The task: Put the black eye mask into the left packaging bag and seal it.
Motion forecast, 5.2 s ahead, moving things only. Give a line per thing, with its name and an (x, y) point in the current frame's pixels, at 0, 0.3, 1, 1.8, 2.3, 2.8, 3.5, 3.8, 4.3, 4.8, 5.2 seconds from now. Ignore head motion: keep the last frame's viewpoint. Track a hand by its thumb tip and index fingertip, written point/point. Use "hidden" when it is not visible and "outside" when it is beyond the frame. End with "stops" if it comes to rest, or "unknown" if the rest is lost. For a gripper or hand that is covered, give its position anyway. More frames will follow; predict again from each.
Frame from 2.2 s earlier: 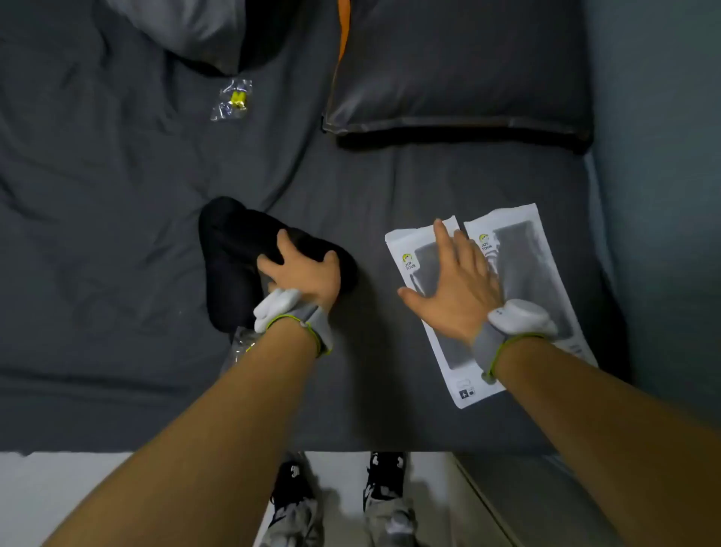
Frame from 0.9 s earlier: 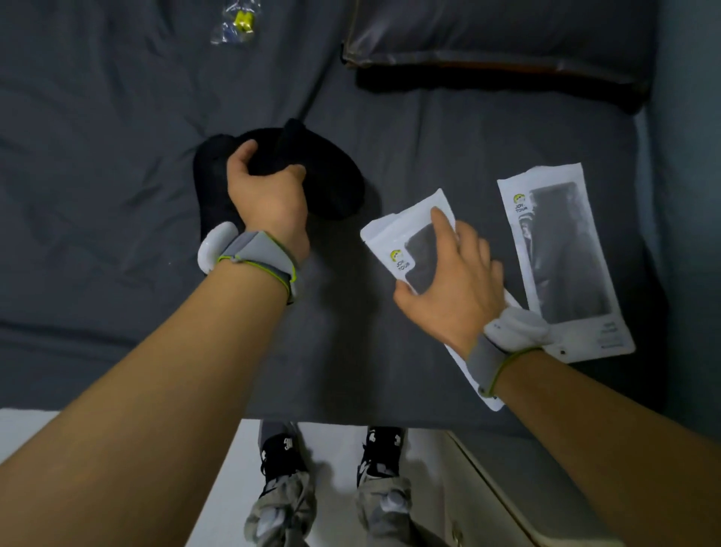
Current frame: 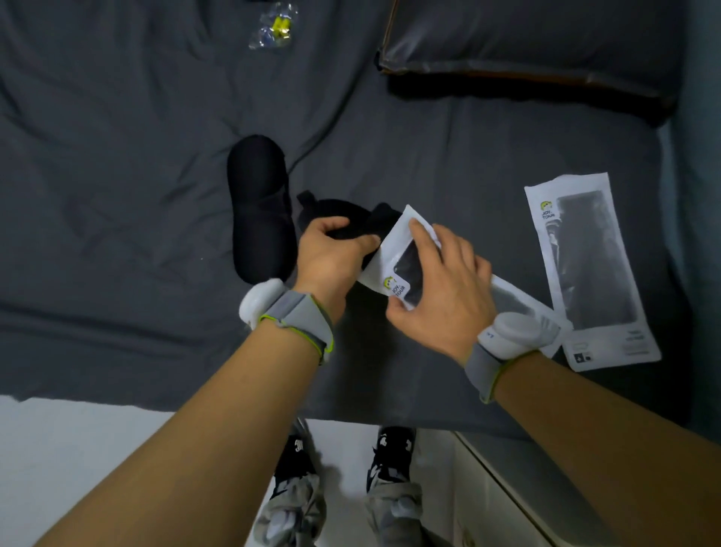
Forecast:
black eye mask: (366, 231) (379, 234) (395, 259) (389, 278) (403, 296) (429, 316) (436, 313) (445, 309) (442, 308) (439, 311) (438, 316)
white packaging bag with clear window: (462, 293) (470, 304) (475, 312) (473, 318) (475, 319) (451, 320) (434, 313) (442, 309) (440, 310) (436, 313) (437, 316)
yellow earplugs in clear wrapper: (273, 306) (273, 306) (273, 306) (273, 306) (273, 306) (273, 306) (277, 309) (278, 310) (319, 282) hidden hidden
left hand: (377, 231)/(352, 219) (347, 225)/(337, 242) (384, 265)/(372, 250) (382, 289)/(372, 267) (329, 267)/(330, 274) (368, 297)/(360, 289) (310, 299)/(336, 280) (291, 324)/(254, 301) (333, 286)/(318, 282) (354, 294)/(344, 278) (382, 309)/(377, 297)
right hand: (394, 299)/(416, 223) (407, 309)/(429, 239) (419, 321)/(440, 251) (395, 329)/(419, 257) (407, 337)/(424, 262) (377, 348)/(389, 268) (366, 337)/(381, 258) (373, 330)/(393, 252) (370, 332)/(388, 252) (365, 340)/(379, 259) (362, 338)/(375, 256)

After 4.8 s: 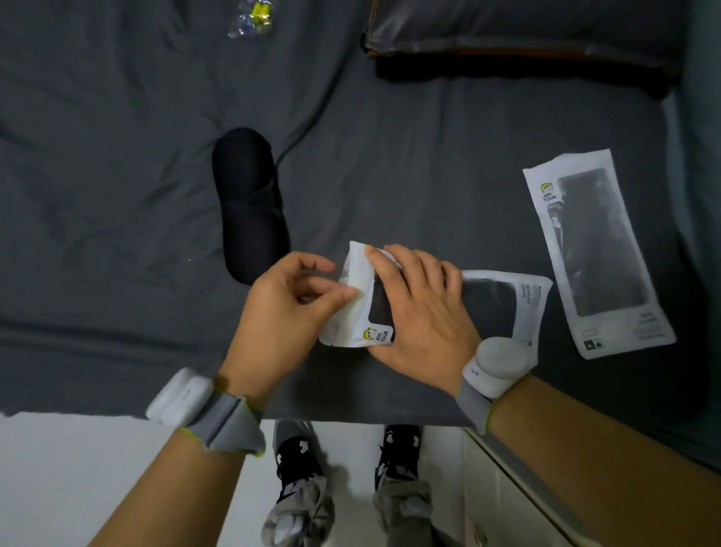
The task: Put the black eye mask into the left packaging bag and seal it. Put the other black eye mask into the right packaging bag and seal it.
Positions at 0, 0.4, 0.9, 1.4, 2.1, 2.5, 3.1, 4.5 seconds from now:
black eye mask: (442, 302) (441, 308) (409, 368) (406, 406) (380, 397) (381, 382) (380, 329) (380, 329)
black eye mask: (250, 205) (250, 205) (250, 205) (250, 205) (250, 205) (250, 205) (251, 206) (253, 227)
white packaging bag with clear window: (439, 305) (440, 308) (409, 372) (406, 406) (380, 392) (381, 379) (382, 337) (382, 337)
white packaging bag with clear window: (597, 254) (597, 254) (597, 254) (597, 254) (597, 254) (597, 254) (588, 251) (429, 332)
left hand: (351, 288)/(340, 271) (381, 303)/(376, 290) (342, 304)/(352, 329) (357, 317)/(346, 299) (376, 316)/(356, 274) (378, 296)/(362, 268) (279, 212)/(227, 202) (265, 253)/(267, 221)
right hand: (366, 336)/(376, 250) (362, 334)/(372, 247) (341, 375)/(373, 256) (394, 292)/(389, 303) (412, 318)/(411, 328) (462, 287)/(459, 277) (538, 230)/(615, 200) (376, 363)/(396, 302)

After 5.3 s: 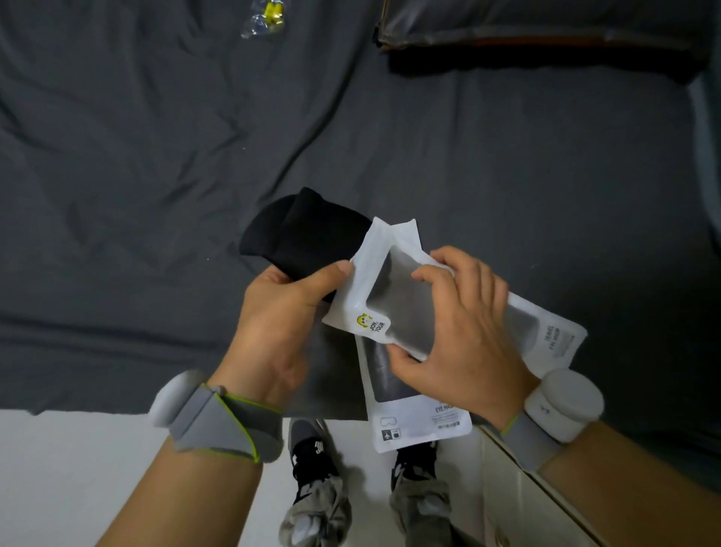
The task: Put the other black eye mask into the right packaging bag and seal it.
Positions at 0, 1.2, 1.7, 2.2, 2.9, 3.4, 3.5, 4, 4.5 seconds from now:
black eye mask: (310, 237) (351, 304) (330, 294) (338, 293) (358, 311) (359, 338) (358, 338) (356, 333) (381, 339)
white packaging bag with clear window: (453, 310) (454, 348) (451, 333) (444, 345) (457, 361) (459, 377) (455, 379) (458, 385) (473, 372)
left hand: (350, 271)/(346, 261) (322, 280)/(348, 278) (326, 290)/(321, 278) (331, 291)/(329, 276) (338, 309)/(352, 290) (355, 363)/(361, 337) (357, 365)/(356, 332) (367, 349)/(359, 326) (319, 311)/(314, 275)
right hand: (392, 343)/(416, 282) (400, 378)/(410, 316) (389, 364)/(405, 297) (374, 361)/(401, 277) (364, 365)/(401, 263) (363, 384)/(382, 283) (360, 386)/(382, 283) (351, 381)/(383, 273) (370, 384)/(400, 278)

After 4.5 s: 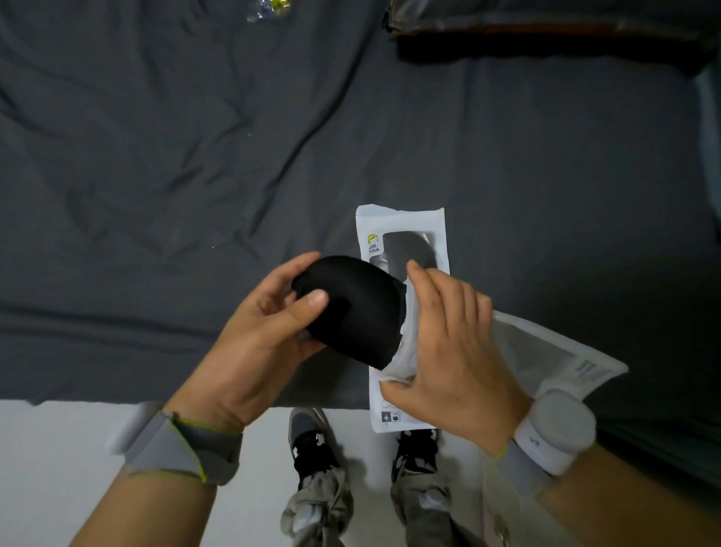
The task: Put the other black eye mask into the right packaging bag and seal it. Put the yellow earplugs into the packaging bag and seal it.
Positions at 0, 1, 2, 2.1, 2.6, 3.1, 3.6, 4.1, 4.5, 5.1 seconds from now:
black eye mask: (397, 325) (433, 333) (542, 326) (555, 316) (544, 249) (494, 170) (511, 172) (512, 175) (516, 199) (508, 195)
white packaging bag with clear window: (496, 355) (490, 348) (548, 328) (561, 317) (546, 249) (494, 170) (509, 173) (509, 173) (514, 198) (510, 186)
yellow earplugs in clear wrapper: (274, 6) (274, 6) (274, 6) (274, 6) (274, 6) (274, 6) outside (404, 126) (418, 180) hidden
left hand: (335, 296)/(325, 262) (391, 325)/(400, 313) (449, 320)/(457, 308) (470, 318)/(473, 309) (416, 290)/(485, 251) (263, 89)/(280, 73) (297, 7)/outside (419, 128)/(413, 110) (426, 179)/(407, 155) (450, 148)/(433, 134)
right hand: (382, 372)/(413, 266) (368, 370)/(398, 260) (423, 349)/(461, 245) (435, 343)/(471, 237) (435, 282)/(465, 180) (386, 211)/(430, 100) (402, 192)/(461, 110) (389, 197)/(455, 96) (388, 228)/(443, 126) (388, 231)/(440, 122)

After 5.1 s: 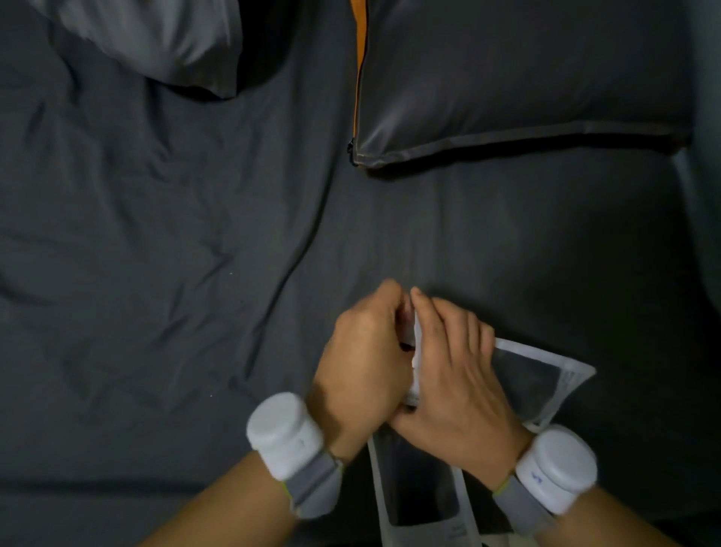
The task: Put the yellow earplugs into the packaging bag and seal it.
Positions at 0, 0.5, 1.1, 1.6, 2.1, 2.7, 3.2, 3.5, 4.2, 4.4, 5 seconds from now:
black eye mask: (490, 374) (484, 375) (476, 444) (447, 473) (447, 474) (445, 485) (435, 483) (435, 482) (429, 504) (413, 497) (286, 402)
white packaging bag with clear window: (490, 374) (480, 372) (467, 438) (444, 465) (445, 465) (442, 475) (433, 474) (436, 474) (430, 497) (414, 490) (288, 409)
yellow earplugs in clear wrapper: hidden hidden (451, 415) (437, 432) (442, 435) (448, 444) (442, 449) (450, 450) (444, 472) (423, 466) (271, 359)
left hand: (427, 329)/(408, 324) (414, 371)/(408, 353) (405, 405)/(413, 385) (401, 380)/(392, 366) (422, 388)/(412, 379) (431, 388)/(415, 379) (431, 390)/(419, 361) (425, 393)/(427, 391) (430, 421)/(431, 422) (407, 412)/(399, 423) (260, 323)/(239, 305)
right hand: (377, 407)/(414, 292) (371, 390)/(427, 280) (419, 358)/(417, 370) (434, 359)/(426, 370) (451, 361)/(445, 377) (448, 374)/(460, 389) (445, 393)/(445, 398) (458, 391)/(462, 402) (444, 417)/(453, 427) (441, 410)/(427, 400) (415, 339)/(421, 319)

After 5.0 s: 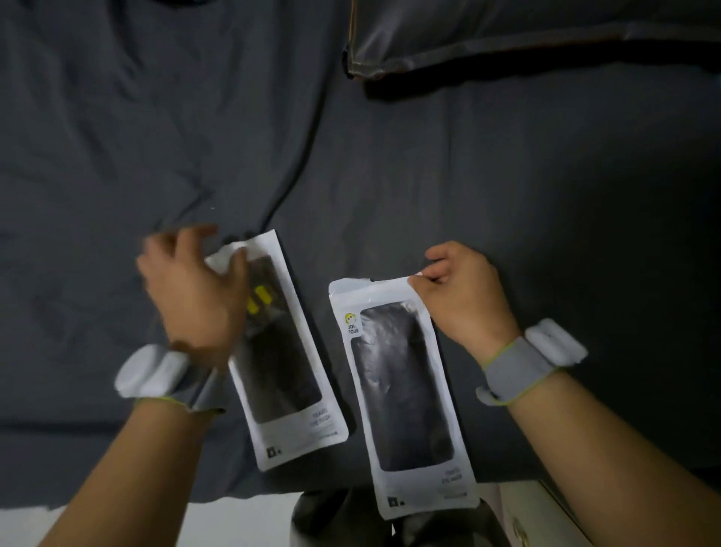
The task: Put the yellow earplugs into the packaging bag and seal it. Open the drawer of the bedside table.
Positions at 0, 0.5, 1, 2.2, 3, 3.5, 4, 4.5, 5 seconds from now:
black eye mask: (402, 386) (401, 390) (422, 402) (417, 391) (417, 391) (417, 391) (417, 391) hidden hidden
white packaging bag with clear window: (403, 395) (404, 393) (422, 402) (412, 388) (412, 388) (412, 388) (412, 388) (412, 388) hidden
left hand: (243, 255)/(219, 237) (364, 287)/(361, 290) (405, 302)/(402, 299) (445, 320)/(434, 243) outside/(665, 446) outside outside outside outside
right hand: (414, 278)/(421, 258) (429, 294)/(435, 260) (410, 307)/(415, 308) (479, 313)/(561, 242) (633, 519)/outside outside outside outside outside

